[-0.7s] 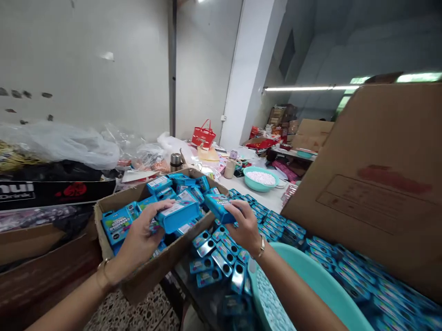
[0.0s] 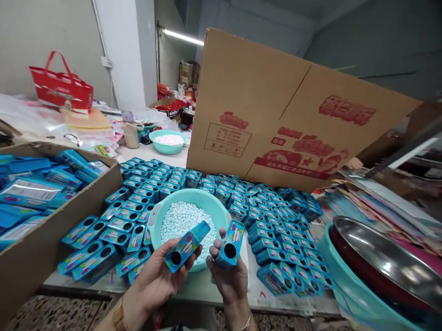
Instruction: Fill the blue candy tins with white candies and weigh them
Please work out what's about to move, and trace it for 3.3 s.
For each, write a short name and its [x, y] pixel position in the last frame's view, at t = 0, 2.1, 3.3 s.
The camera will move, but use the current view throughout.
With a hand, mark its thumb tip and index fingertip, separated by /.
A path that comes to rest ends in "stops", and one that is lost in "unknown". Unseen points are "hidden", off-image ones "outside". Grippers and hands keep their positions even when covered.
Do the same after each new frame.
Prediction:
blue candy tin: [187, 246] [154, 232] [187, 225]
blue candy tin: [231, 245] [172, 226] [192, 220]
left hand: [182, 240]/[197, 242] [150, 225]/[153, 217] [189, 232]/[190, 214]

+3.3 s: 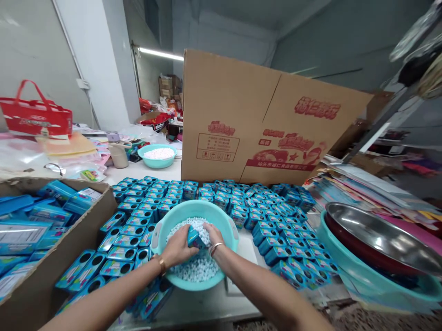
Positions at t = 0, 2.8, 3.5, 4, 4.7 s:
blue candy tin: [193, 239] [183, 231] [196, 235] [195, 231] [193, 240]
blue candy tin: [197, 234] [182, 222] [195, 225] [195, 222] [195, 228]
handful of white candies: [204, 235] [213, 235] [202, 224] [199, 219] [197, 240]
left hand: [196, 247]/[193, 227] [188, 236]/[179, 216] [200, 242]/[195, 222] [197, 240]/[193, 220] [200, 248]/[192, 221]
right hand: [203, 219]/[200, 224] [210, 219]/[208, 223] [203, 210]/[201, 211] [197, 208]/[196, 212] [214, 212]/[205, 219]

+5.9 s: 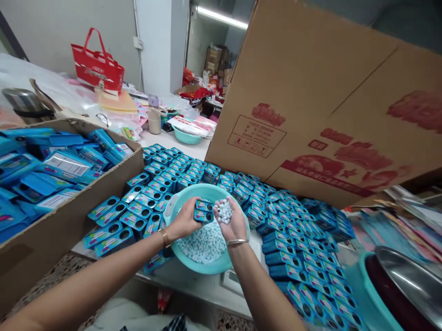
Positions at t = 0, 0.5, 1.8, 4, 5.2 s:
blue candy tin: [203, 216] hidden [199, 227] [206, 220] [195, 218]
blue candy tin: [204, 206] hidden [208, 215] [208, 209] [200, 209]
right hand: [228, 197]/[228, 200] [234, 197]/[232, 196] [237, 212]/[231, 201] [229, 199]/[222, 197] [202, 236]/[194, 210]

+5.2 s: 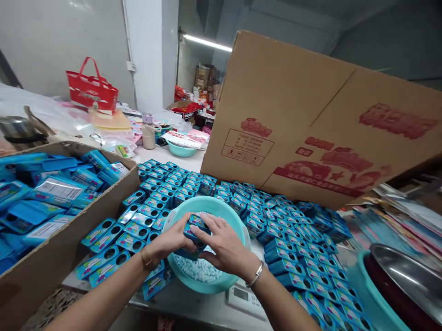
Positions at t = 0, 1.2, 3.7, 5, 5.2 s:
blue candy tin: [195, 234] [255, 244] hidden hidden hidden
blue candy tin: [200, 224] [258, 233] hidden hidden hidden
blue candy tin: hidden hidden hidden [167, 256] [200, 271]
blue candy tin: hidden hidden hidden [247, 267] [249, 258]
left hand: [195, 248]/[201, 217] [238, 257]/[233, 216] outside [159, 272]/[177, 244] [189, 272]/[197, 251]
right hand: [204, 254]/[193, 227] [256, 254]/[262, 216] unknown

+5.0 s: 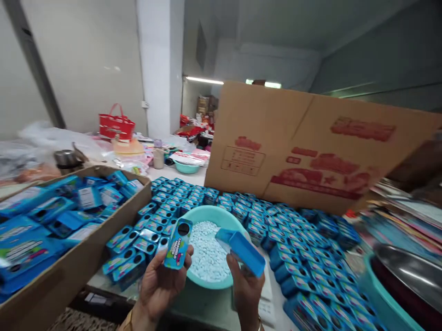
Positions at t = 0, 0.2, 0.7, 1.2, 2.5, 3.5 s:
blue candy tin: [178, 244] [205, 260] [204, 275] [203, 264] [204, 236] [209, 244]
blue candy tin: [241, 251] [245, 247] [227, 255] [216, 250] [203, 224] [211, 236]
left hand: [173, 252]/[186, 237] [196, 258]/[203, 245] [201, 261]/[205, 250] [201, 247]/[198, 226] [206, 241]/[198, 221] [209, 251]/[209, 236]
right hand: [229, 256]/[237, 242] [252, 248]/[243, 246] [237, 252]/[229, 253] [224, 245]/[215, 243] [219, 260]/[219, 256] [220, 221]/[218, 225]

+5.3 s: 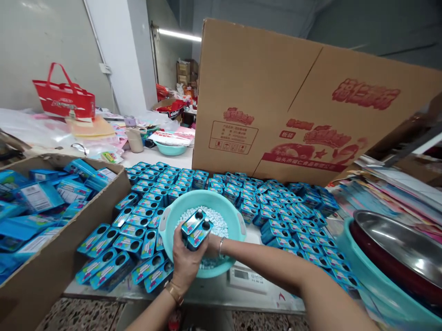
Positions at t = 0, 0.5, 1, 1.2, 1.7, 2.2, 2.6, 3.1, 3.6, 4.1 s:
blue candy tin: hidden [189, 227] [198, 226] [202, 225] [205, 228] [205, 224] [200, 231] [192, 250] [184, 229] [198, 229]
blue candy tin: hidden [183, 216] [197, 216] [201, 215] [205, 219] [204, 214] [200, 219] [191, 230] [182, 215] [197, 218]
handful of white candies: hidden [204, 251] [217, 213] [213, 213] [212, 218] hidden hidden hidden hidden [215, 215]

